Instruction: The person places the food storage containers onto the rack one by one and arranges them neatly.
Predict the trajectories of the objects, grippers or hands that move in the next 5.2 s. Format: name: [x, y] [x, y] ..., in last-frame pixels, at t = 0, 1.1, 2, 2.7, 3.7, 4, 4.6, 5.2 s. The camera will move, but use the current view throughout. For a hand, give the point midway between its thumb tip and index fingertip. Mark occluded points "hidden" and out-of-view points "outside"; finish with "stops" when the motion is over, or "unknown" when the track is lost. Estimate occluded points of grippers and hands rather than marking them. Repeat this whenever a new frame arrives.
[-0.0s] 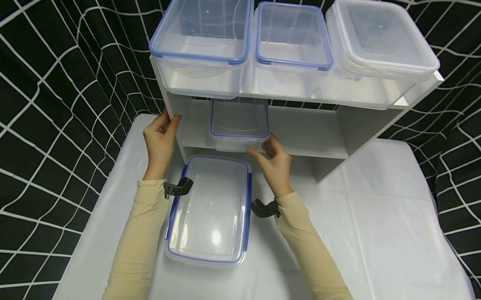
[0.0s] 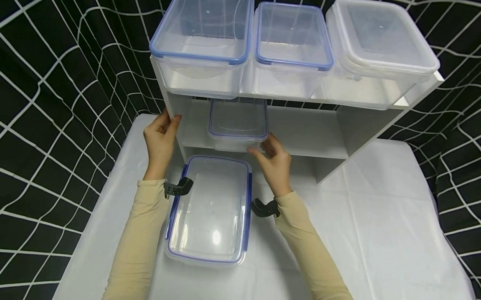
large flat clear container with blue side clips: [210, 210] [210, 210] [210, 210] [212, 212] [237, 214] [243, 215] [241, 212] [253, 216]
right hand: [264, 141] [265, 207] [246, 236] [249, 236] [272, 237] [276, 238] [272, 235] [286, 241]

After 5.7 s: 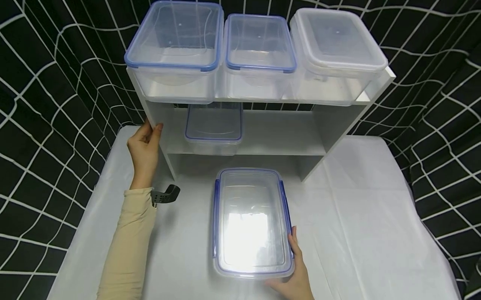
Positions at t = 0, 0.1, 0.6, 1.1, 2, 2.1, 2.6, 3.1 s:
large flat clear container with blue side clips: [252, 223] [251, 223] [249, 220] [260, 222] [294, 208] [296, 204] [291, 162] [290, 139]
right hand: [283, 246] [282, 246] [279, 245] [289, 255] [321, 251] [322, 248] [324, 200] [327, 169]

